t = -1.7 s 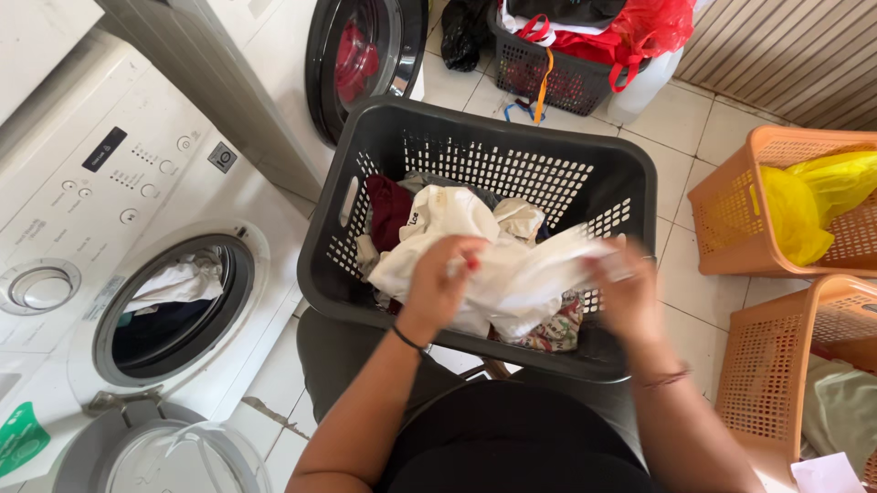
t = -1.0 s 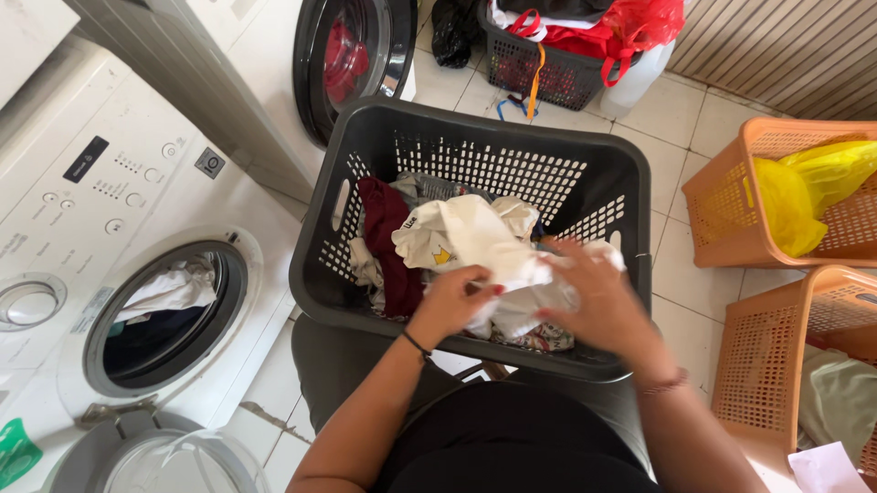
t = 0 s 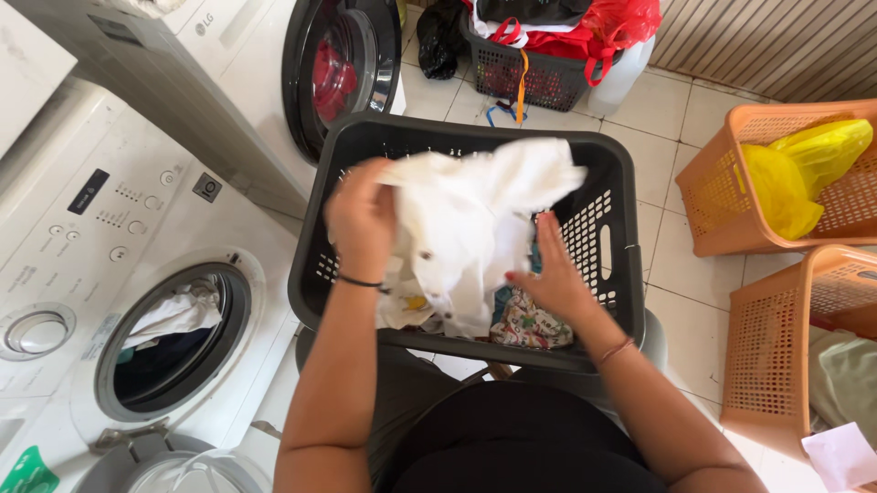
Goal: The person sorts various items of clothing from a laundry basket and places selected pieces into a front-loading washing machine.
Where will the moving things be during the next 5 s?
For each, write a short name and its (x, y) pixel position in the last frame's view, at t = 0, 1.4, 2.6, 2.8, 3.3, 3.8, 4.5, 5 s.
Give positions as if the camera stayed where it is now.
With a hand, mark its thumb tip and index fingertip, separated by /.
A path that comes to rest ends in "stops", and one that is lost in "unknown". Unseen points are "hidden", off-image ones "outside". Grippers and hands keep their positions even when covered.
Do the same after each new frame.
white garment: (466, 226) (485, 240) (485, 256) (473, 262) (264, 283) (251, 387) (157, 354) (162, 345)
left hand: (385, 183)/(388, 164) (504, 267)/(498, 238) (425, 231)/(447, 217) (409, 254)/(433, 224) (301, 310)/(282, 285) (277, 381)/(278, 372) (138, 362)/(126, 401) (162, 348)/(160, 361)
right hand: (505, 274)/(545, 215) (531, 263)/(537, 216) (529, 258)/(508, 251) (496, 272)/(477, 262) (390, 325)/(375, 277) (381, 331)/(366, 317) (391, 322)/(385, 313) (399, 316)/(395, 309)

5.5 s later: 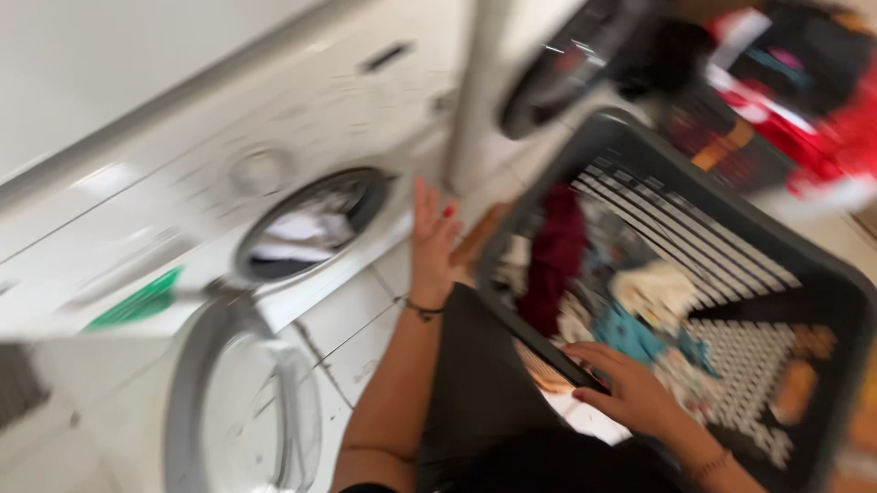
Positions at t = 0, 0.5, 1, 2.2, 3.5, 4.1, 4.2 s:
cream top with orange trim: (654, 293) (654, 293) (653, 289) (737, 336) (710, 367) (661, 346) (661, 349)
left hand: (453, 217)/(419, 181) (599, 290)/(583, 225) (589, 310)/(590, 259) (692, 370)/(689, 341) (676, 317)/(677, 303) (582, 343)/(571, 324) (595, 359)/(596, 323)
right hand: (576, 393)/(569, 349) (598, 422)/(584, 386) (632, 309)/(626, 314) (705, 323)/(704, 313) (727, 347)/(745, 333) (707, 389)/(694, 368) (693, 385)/(679, 366)

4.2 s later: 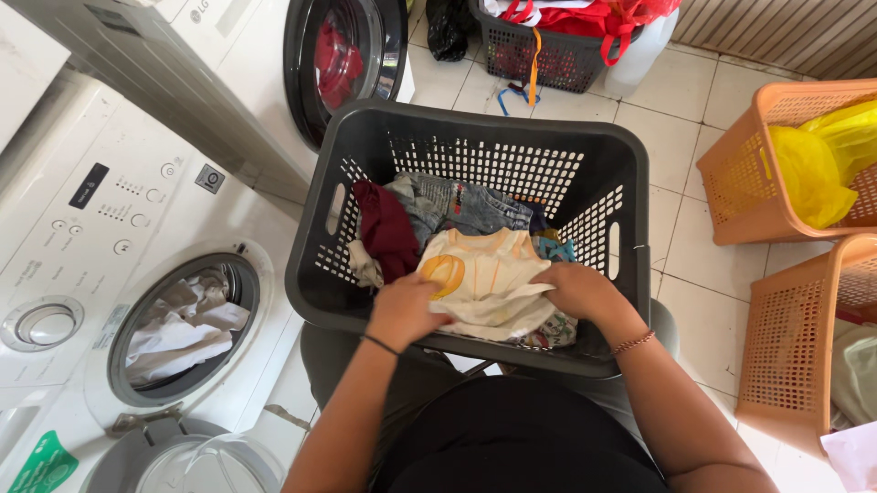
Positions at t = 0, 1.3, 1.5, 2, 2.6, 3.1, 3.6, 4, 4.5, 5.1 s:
cream top with orange trim: (485, 283) (487, 283) (484, 279) (460, 269) (499, 268) (497, 265) (475, 244) (490, 257) (478, 259) (495, 255)
left hand: (448, 321)/(437, 290) (456, 266)/(456, 254) (460, 249)/(469, 241) (458, 242)/(469, 233) (480, 267)/(466, 254) (491, 285)/(494, 272) (458, 242)/(439, 201) (444, 245)/(434, 217) (469, 245)/(444, 189) (416, 245)/(420, 234)
right hand: (550, 292)/(534, 282) (520, 249)/(501, 242) (503, 265)/(499, 245) (489, 290)/(490, 274) (524, 240)/(519, 245) (517, 243)/(513, 219) (510, 252)/(504, 260) (534, 230)/(532, 233) (482, 270)/(484, 270) (551, 217)/(558, 198)

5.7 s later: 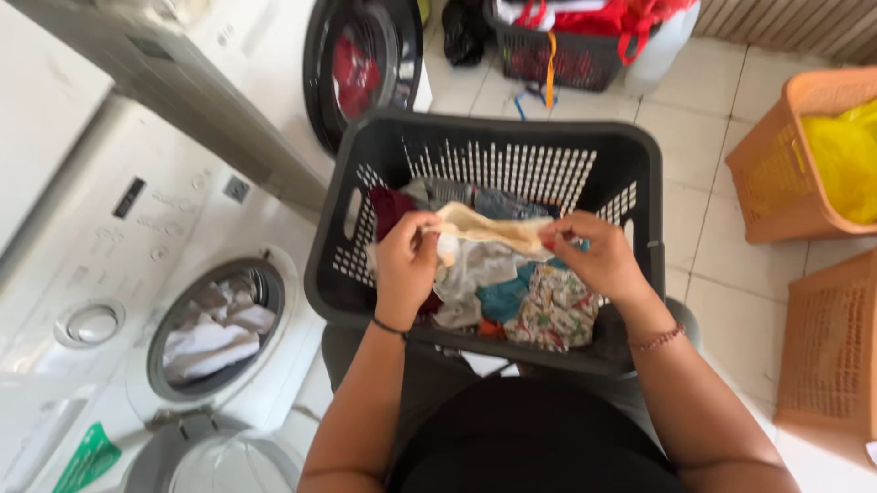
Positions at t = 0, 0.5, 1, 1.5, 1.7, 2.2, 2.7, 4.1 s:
cream top with orange trim: (485, 246) (517, 256) (497, 246) (411, 252) (329, 285) (275, 317) (247, 280) hidden
turquoise garment: (503, 297) (503, 297) (503, 297) (503, 297) (503, 297) (503, 297) (503, 297) (501, 279)
left hand: (436, 228)/(441, 218) (491, 300)/(471, 227) (464, 275)/(475, 233) (391, 292)/(373, 250) (311, 304)/(299, 282) (272, 331)/(274, 331) (244, 272)/(242, 266) (426, 281)/(416, 257)
right hand: (547, 241)/(541, 228) (528, 264)/(520, 242) (521, 239)/(493, 232) (443, 267)/(433, 242) (388, 300)/(371, 262) (396, 335)/(385, 294) (390, 336)/(383, 299) (510, 273)/(508, 246)

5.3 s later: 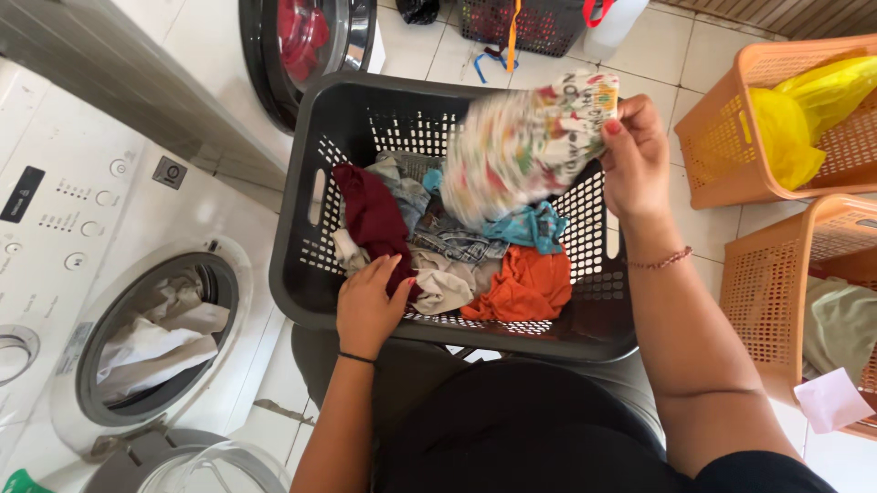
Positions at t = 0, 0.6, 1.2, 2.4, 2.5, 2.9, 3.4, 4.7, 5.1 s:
colorful dinosaur-print garment: (528, 148) (452, 216) (451, 216) (462, 151) (444, 177) (456, 240) (447, 233) (463, 284) (470, 278)
left hand: (409, 281)/(396, 256) (432, 268)/(436, 253) (435, 271)/(422, 248) (391, 240)/(424, 204) (398, 267)/(425, 239) (450, 306)/(447, 267) (434, 265)/(443, 263) (438, 290)/(444, 271) (461, 298)/(451, 273)
right hand: (598, 132)/(601, 130) (478, 295)/(475, 287) (466, 266)/(460, 248) (581, 192)/(554, 162) (519, 249)/(506, 220) (503, 289)/(491, 271) (483, 276)/(477, 251) (481, 285)/(472, 275) (500, 260)/(487, 251)

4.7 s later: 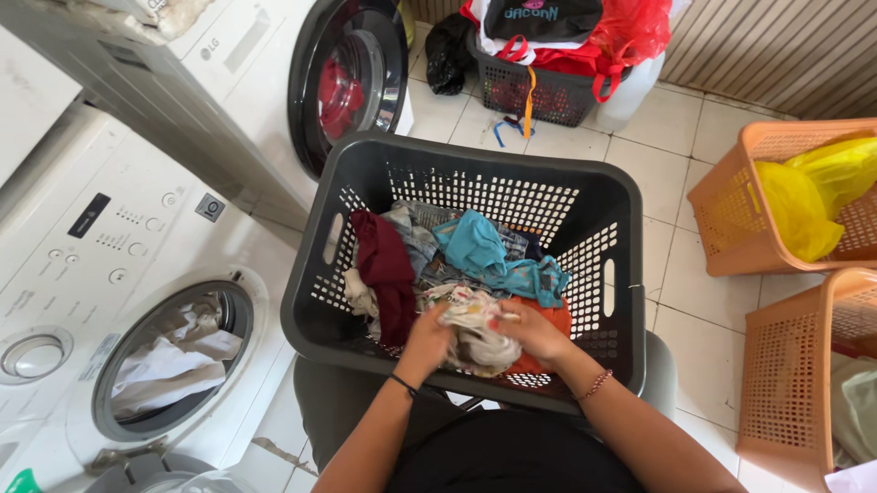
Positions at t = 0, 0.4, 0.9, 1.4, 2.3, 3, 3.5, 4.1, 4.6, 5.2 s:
colorful dinosaur-print garment: (474, 326) (482, 320) (477, 321) (461, 305) (463, 310) (455, 306) (500, 284) (461, 299) (494, 311) (456, 318)
left hand: (451, 330)/(458, 312) (471, 339)/(464, 314) (473, 326)/(470, 312) (451, 311)/(454, 299) (455, 308)/(449, 288) (409, 299)/(419, 284) (426, 296)/(429, 299) (445, 301)/(446, 297) (470, 317)/(453, 293) (418, 292)/(428, 293)
right hand: (491, 327)/(483, 317) (510, 304)/(498, 294) (497, 321)/(492, 310) (474, 335)/(465, 321) (484, 291)/(489, 283) (503, 270)/(502, 262) (589, 233)/(599, 223) (473, 319)/(470, 279) (496, 285)/(491, 275) (476, 297)/(477, 289)

